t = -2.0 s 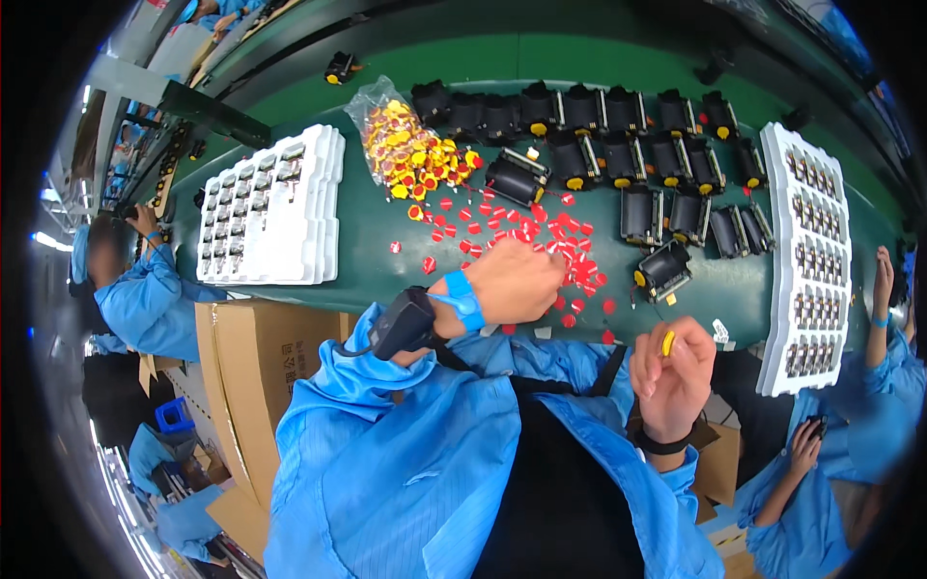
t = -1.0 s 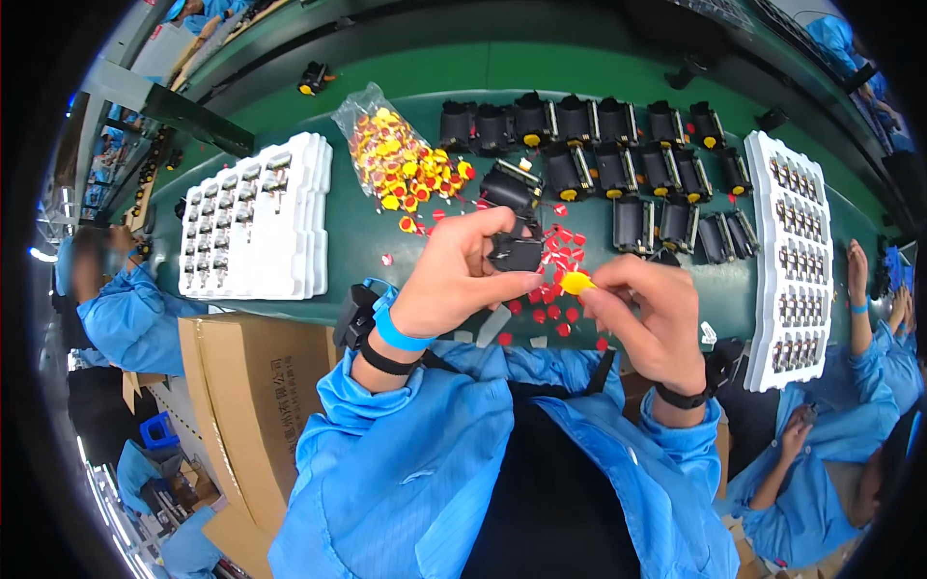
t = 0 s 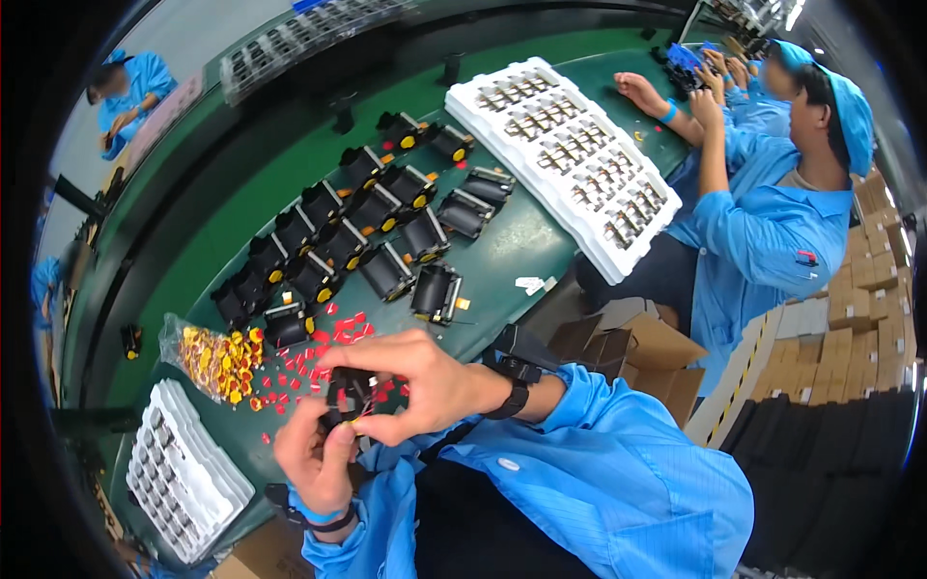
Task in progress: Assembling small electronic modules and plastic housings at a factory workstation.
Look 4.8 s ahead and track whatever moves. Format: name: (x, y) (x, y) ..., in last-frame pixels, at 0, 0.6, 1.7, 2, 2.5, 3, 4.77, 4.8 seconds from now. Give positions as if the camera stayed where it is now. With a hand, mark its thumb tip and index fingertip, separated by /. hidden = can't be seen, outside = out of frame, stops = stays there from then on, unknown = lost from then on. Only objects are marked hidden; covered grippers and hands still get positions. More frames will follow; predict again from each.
black plastic housing: (349, 395) (354, 354) (343, 356) (343, 356) (343, 356) (358, 380) (348, 391) (348, 391)
metal printer module: (167, 423) (167, 423) (148, 427) (335, 459) (386, 414) (397, 372) (372, 378) (372, 378)
left hand: (346, 424)/(342, 407) (378, 390)/(367, 375) (154, 435)/(138, 420) (357, 488)/(354, 471) (402, 444)/(408, 418) (363, 408)/(333, 343) (390, 411)/(329, 350) (390, 409)/(329, 350)
right hand: (369, 425)/(333, 350) (387, 367)/(356, 348) (397, 395)/(382, 392) (389, 489)/(328, 443) (437, 439)/(391, 393) (446, 401)/(414, 332) (442, 397)/(404, 370) (441, 396)/(403, 370)

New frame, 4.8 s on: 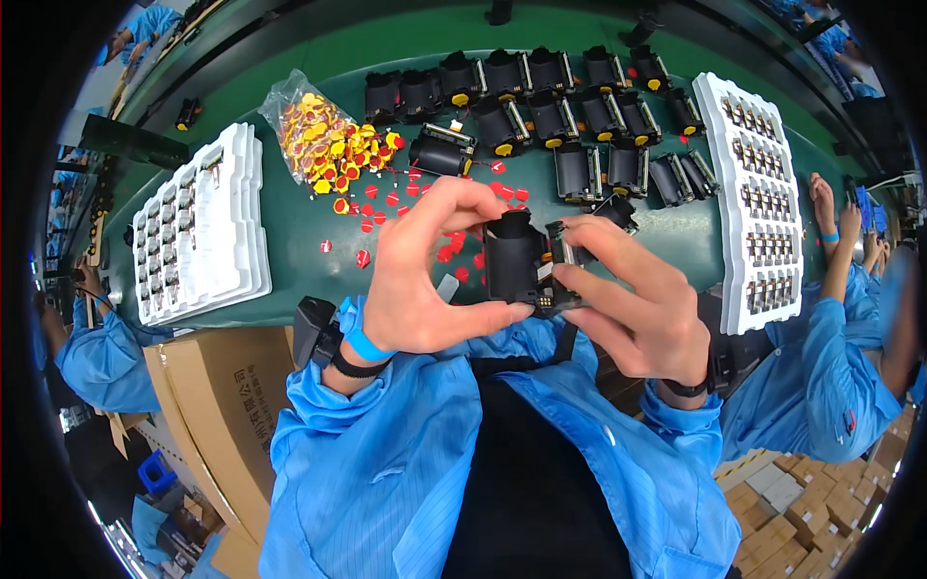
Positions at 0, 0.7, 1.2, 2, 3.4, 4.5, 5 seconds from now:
black plastic housing: (514, 262) (516, 282) (545, 273) (515, 292) (457, 1) stops
yellow disc with wires: hidden hidden hidden (341, 203) (341, 203) (526, 271) (684, 276)
metal printer module: (561, 266) (549, 285) (584, 274) (545, 288) outside stops
left hand: (517, 307)/(500, 205) (519, 333)/(491, 251) (534, 300)/(534, 233) (518, 292)/(523, 251) (322, 212)/(323, 193) (519, 295)/(522, 289) (511, 245)/(511, 238)
right hand: (574, 325)/(566, 277) (575, 330)/(553, 288) (560, 287)/(564, 274) (535, 299)/(551, 303) (551, 271)/(549, 262) (541, 259)/(527, 294) (698, 268)/(681, 291)

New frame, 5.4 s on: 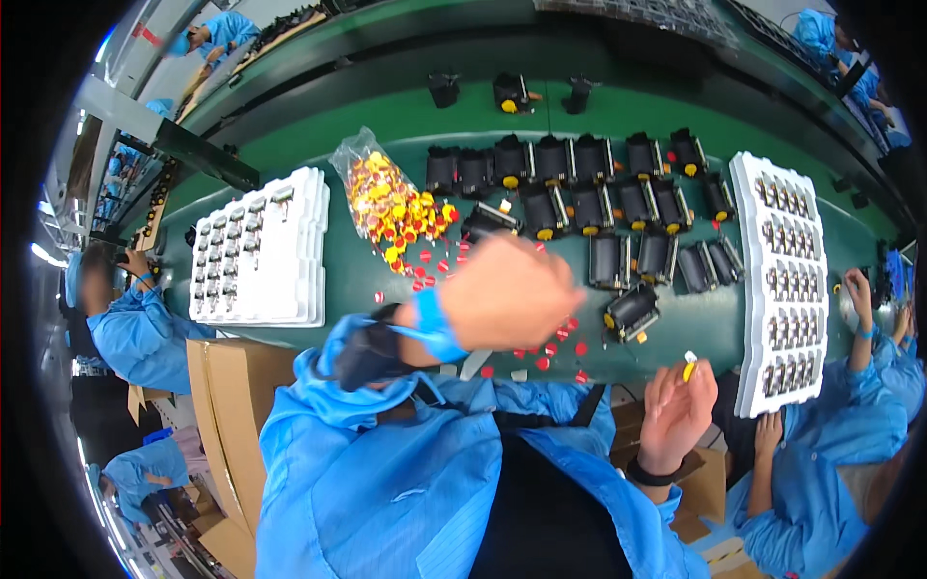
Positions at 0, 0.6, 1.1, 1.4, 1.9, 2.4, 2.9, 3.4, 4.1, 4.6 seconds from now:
black plastic housing: (443, 90) (434, 104) (525, 303) (521, 313) (523, 359) (516, 320) (480, 327) (480, 327) (530, 314) (507, 344)
yellow disc with wires: (688, 371) (618, 355) (538, 329) (542, 338) (548, 393) hidden hidden hidden hidden hidden
metal printer module: (251, 243) (251, 243) (251, 243) (251, 243) (251, 243) (251, 243) (261, 239) (332, 288) (606, 348) (620, 358)
left hand: (572, 301)/(536, 291) (444, 80)/(428, 103) (526, 349)/(529, 313) (535, 360)/(533, 334) (527, 391)/(532, 370) (417, 320)/(408, 293) (255, 250)/(259, 237) (329, 330)/(330, 297) (527, 340)/(539, 281) (511, 382)/(519, 285)
right hand: (705, 370)/(687, 378) (630, 354)/(621, 362) (549, 337)/(555, 337) (547, 345)/(560, 347) (526, 401)/(545, 313) (566, 336)/(556, 309) (601, 332)/(570, 302) (463, 379)/(424, 306) (590, 391)/(616, 316) (604, 402)/(625, 321)

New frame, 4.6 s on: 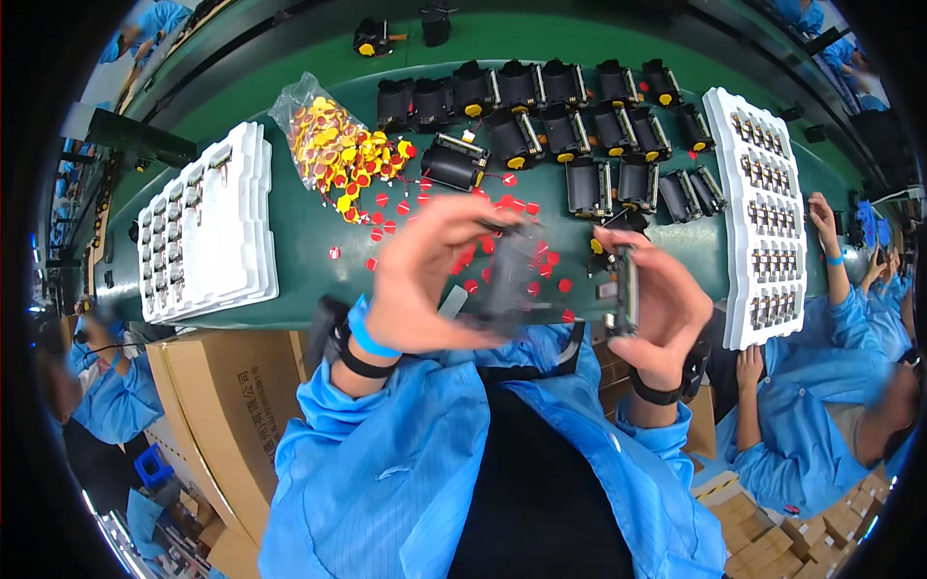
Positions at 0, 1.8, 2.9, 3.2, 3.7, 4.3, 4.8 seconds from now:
black plastic housing: (507, 278) (525, 340) (519, 312) (534, 330) (528, 304) (525, 310) (514, 314)
metal printer module: (624, 291) (584, 315) (564, 310) (569, 328) (561, 304) (568, 311) (555, 321)
left hand: (503, 327)/(506, 211) (502, 359)/(538, 265) (527, 361)/(519, 241) (535, 374)/(535, 260) (521, 349)/(520, 247) (540, 312)/(555, 257) (526, 311)/(543, 263)
right hand: (608, 341)/(624, 250) (582, 378)/(590, 260) (568, 359)/(562, 299) (578, 378)/(566, 324) (561, 373)/(585, 260) (562, 311)/(570, 293) (549, 322)/(550, 297)

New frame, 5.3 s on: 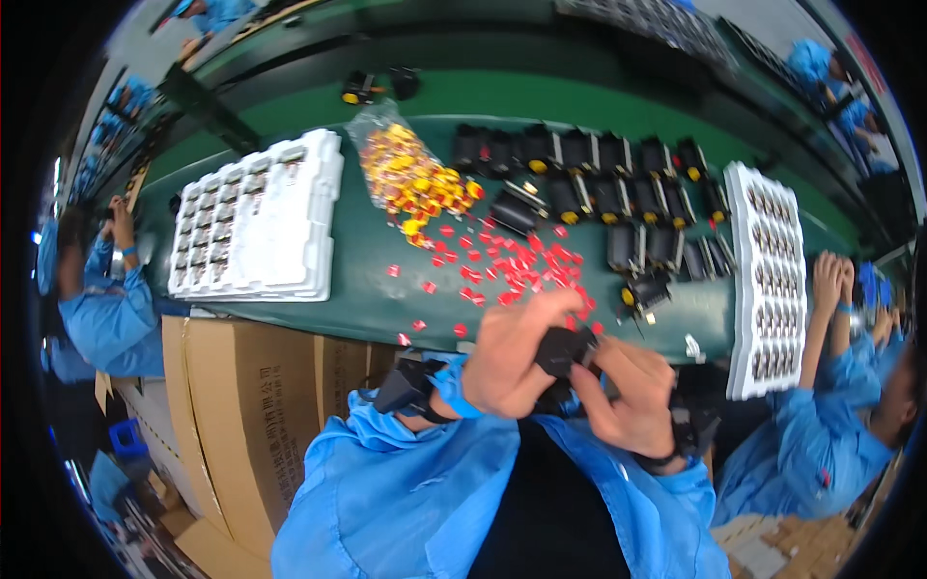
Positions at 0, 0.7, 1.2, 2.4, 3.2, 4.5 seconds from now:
black plastic housing: (562, 350) (580, 85) (534, 78) stops
yellow disc with wires: hidden (583, 100) (534, 88) stops
yellow disc with wires: hidden hidden hidden (463, 258) (576, 304) (699, 336)
left hand: (574, 354)/(577, 300) (269, 320)/(264, 305) (298, 173)/(298, 168) (460, 262)/(456, 253) (567, 309)/(575, 315) (576, 275)/(560, 269)
right hand: (572, 369)/(586, 358) (598, 87)/(608, 92) (609, 108)/(615, 114) (533, 319)/(540, 309) (595, 304)/(583, 332) (706, 341)/(695, 356)

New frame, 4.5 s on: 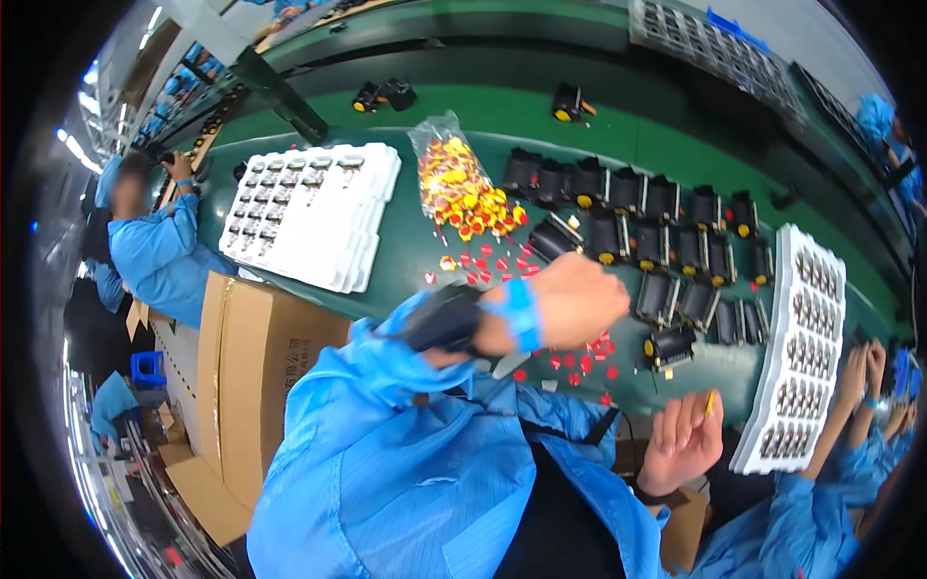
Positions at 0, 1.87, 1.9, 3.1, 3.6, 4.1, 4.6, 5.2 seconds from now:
black plastic housing: (398, 94) (588, 330) (589, 330) (584, 360) (576, 302) (567, 300) stops
yellow disc with wires: (710, 404) (590, 355) (591, 355) hidden hidden hidden hidden hidden
metal printer module: (314, 178) (314, 178) (314, 178) (314, 178) (314, 178) (314, 178) (448, 305) (634, 366)
left hand: (602, 317)/(588, 308) (579, 371)/(588, 348) (579, 371)/(588, 349) (567, 391)/(558, 392) (551, 336)/(540, 314) (277, 227)/(290, 208) (425, 346)/(438, 318) (552, 341)/(551, 274)
right hand: (715, 411)/(701, 423) (607, 355)/(620, 351) (607, 355)/(620, 351) (570, 396)/(612, 344) (659, 391)/(668, 363) (658, 373)/(657, 363) (501, 424)/(508, 332) (609, 399)/(642, 342)

